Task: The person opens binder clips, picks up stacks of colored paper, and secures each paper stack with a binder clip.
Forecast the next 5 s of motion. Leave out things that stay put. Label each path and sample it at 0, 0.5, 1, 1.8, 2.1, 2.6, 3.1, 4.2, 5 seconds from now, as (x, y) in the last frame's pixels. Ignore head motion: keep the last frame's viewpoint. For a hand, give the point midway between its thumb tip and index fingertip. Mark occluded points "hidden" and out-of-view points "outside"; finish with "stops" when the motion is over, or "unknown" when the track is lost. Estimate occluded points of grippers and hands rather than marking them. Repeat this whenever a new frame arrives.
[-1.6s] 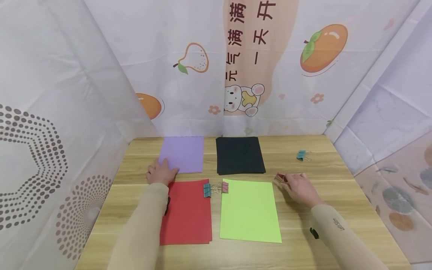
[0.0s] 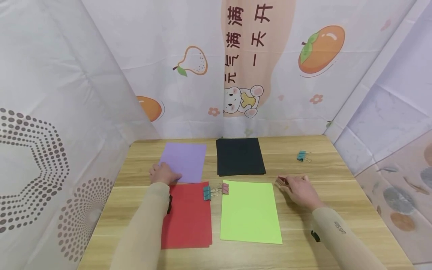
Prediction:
pink binder clip: (281, 181) (280, 181) (280, 182) (280, 183) (280, 183) (279, 183) (279, 183) (272, 179) (261, 176)
purple paper stack: (182, 163) (185, 164) (183, 164) (179, 165) (178, 166) (179, 169) (178, 168) (177, 156) (195, 163)
left hand: (169, 171) (169, 175) (165, 174) (160, 178) (158, 179) (152, 181) (152, 181) (154, 174) (171, 179)
right hand: (284, 189) (283, 189) (284, 189) (283, 191) (284, 191) (283, 191) (283, 191) (277, 186) (264, 183)

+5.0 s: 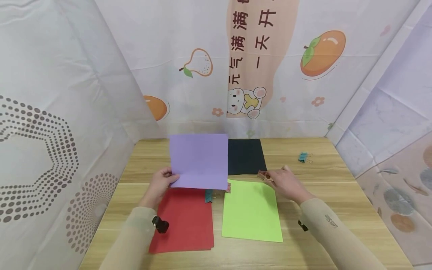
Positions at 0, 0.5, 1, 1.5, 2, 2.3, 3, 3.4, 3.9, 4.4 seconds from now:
pink binder clip: (263, 175) (258, 173) (254, 173) (253, 174) (253, 175) (252, 176) stops
purple paper stack: (199, 161) (209, 166) (215, 173) (219, 176) (219, 178) (220, 179) (222, 181) stops
left hand: (175, 176) (183, 179) (188, 182) (191, 182) (191, 183) (192, 183) (194, 186) stops
right hand: (265, 182) (261, 180) (258, 181) (257, 181) (257, 183) (257, 184) stops

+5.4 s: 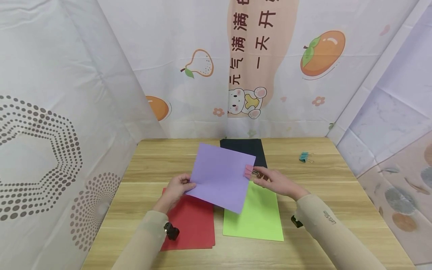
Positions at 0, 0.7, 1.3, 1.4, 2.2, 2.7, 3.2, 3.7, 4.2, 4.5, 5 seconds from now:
pink binder clip: (249, 172) (237, 158) (221, 149) (220, 149) (211, 154) (209, 155) (213, 152) stops
purple paper stack: (221, 178) (210, 167) (196, 158) (195, 158) (190, 162) (188, 165) (194, 164) stops
left hand: (194, 185) (183, 179) (171, 172) (170, 171) (165, 169) (164, 168) (167, 171) (168, 173) (175, 174) (184, 180) (186, 187)
right hand: (252, 176) (258, 177) (269, 180) (270, 181) (277, 185) (279, 186) (280, 186) (285, 183) (291, 178) (295, 174) (302, 168)

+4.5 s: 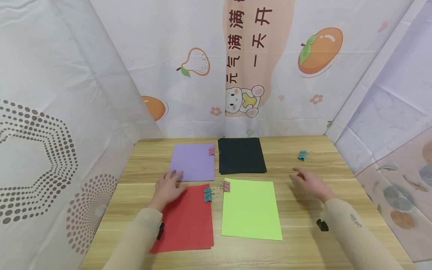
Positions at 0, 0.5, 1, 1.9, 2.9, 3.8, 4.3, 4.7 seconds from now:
teal binder clip: (302, 155) (302, 155) (302, 155) (302, 155) (302, 161) (302, 168) (300, 166) (297, 167)
left hand: (181, 180) (184, 187) stops
right hand: (293, 173) (300, 166) (305, 163) (307, 158) (307, 164) (309, 170) (305, 172) (302, 176)

